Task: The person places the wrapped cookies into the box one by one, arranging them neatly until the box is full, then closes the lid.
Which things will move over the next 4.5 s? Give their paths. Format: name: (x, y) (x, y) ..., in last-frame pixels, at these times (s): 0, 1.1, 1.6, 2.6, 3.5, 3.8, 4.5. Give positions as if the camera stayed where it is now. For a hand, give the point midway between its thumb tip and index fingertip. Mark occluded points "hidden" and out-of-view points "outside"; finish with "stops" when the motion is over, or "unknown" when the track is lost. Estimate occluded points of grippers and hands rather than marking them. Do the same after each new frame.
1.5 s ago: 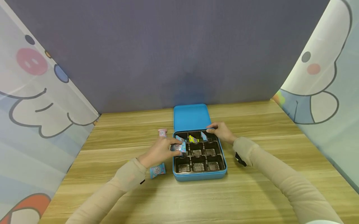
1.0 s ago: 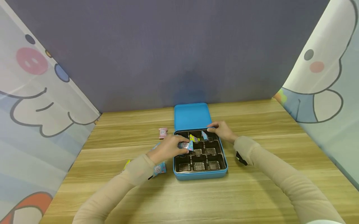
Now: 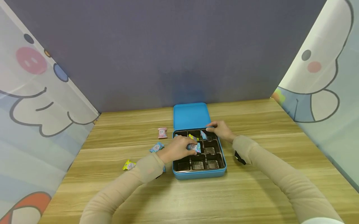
left hand: (198, 151) (200, 150) (199, 149) (187, 143) (165, 129) (162, 127) (160, 130)

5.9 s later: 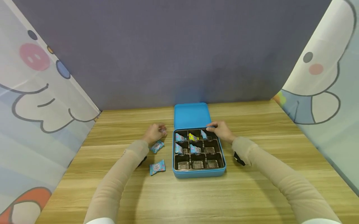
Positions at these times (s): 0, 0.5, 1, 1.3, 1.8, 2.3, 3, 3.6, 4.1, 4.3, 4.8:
pink wrapped cookie: (163, 131) (162, 132) (162, 132) (161, 132) (162, 132) (163, 131) (166, 127) (172, 129) (177, 132) (178, 133) (182, 134)
left hand: (164, 130) (162, 134) (161, 134) (161, 134) (162, 135) (164, 133) (167, 128) (173, 130) (178, 134) (179, 134) (184, 135)

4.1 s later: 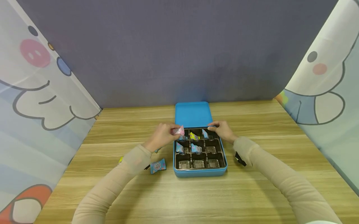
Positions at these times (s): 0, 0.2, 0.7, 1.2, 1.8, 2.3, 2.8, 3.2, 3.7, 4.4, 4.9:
pink wrapped cookie: (178, 131) (180, 132) (184, 133) (187, 134) (195, 143) (201, 142) (204, 142) (206, 144) (208, 144) (212, 146) (212, 146)
left hand: (180, 133) (181, 134) (185, 135) (189, 137) (198, 145) (204, 145) (208, 146) (209, 147) (211, 147) (214, 148) (215, 148)

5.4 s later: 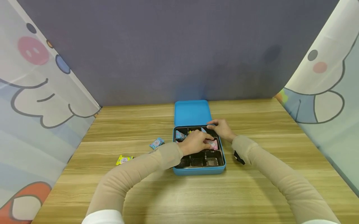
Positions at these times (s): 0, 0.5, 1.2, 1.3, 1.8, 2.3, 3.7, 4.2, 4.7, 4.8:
left hand: (214, 145) (214, 144) (202, 138) (199, 138) (181, 132) (162, 130) (156, 142) (157, 145) stops

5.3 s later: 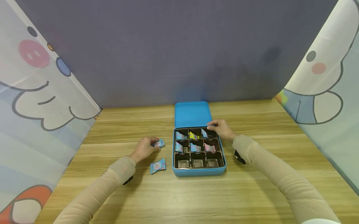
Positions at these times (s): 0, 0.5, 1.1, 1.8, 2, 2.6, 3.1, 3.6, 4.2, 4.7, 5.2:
blue wrapped cookie: (159, 144) (159, 144) (160, 141) (166, 142) (167, 143) (170, 146) (173, 149) (174, 150) (177, 155) (181, 158) (183, 161)
left hand: (157, 147) (159, 147) (159, 143) (165, 144) (167, 145) (169, 148) (172, 151) (174, 153) (176, 158) (181, 161) (183, 164)

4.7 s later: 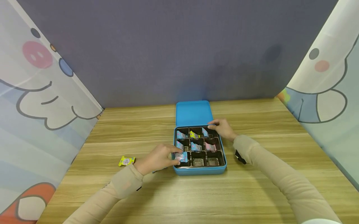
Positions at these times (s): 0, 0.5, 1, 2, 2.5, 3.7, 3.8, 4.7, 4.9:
left hand: (181, 160) (184, 163) (185, 162) (185, 160) (183, 159) (150, 151) (147, 151) (125, 161) (123, 164)

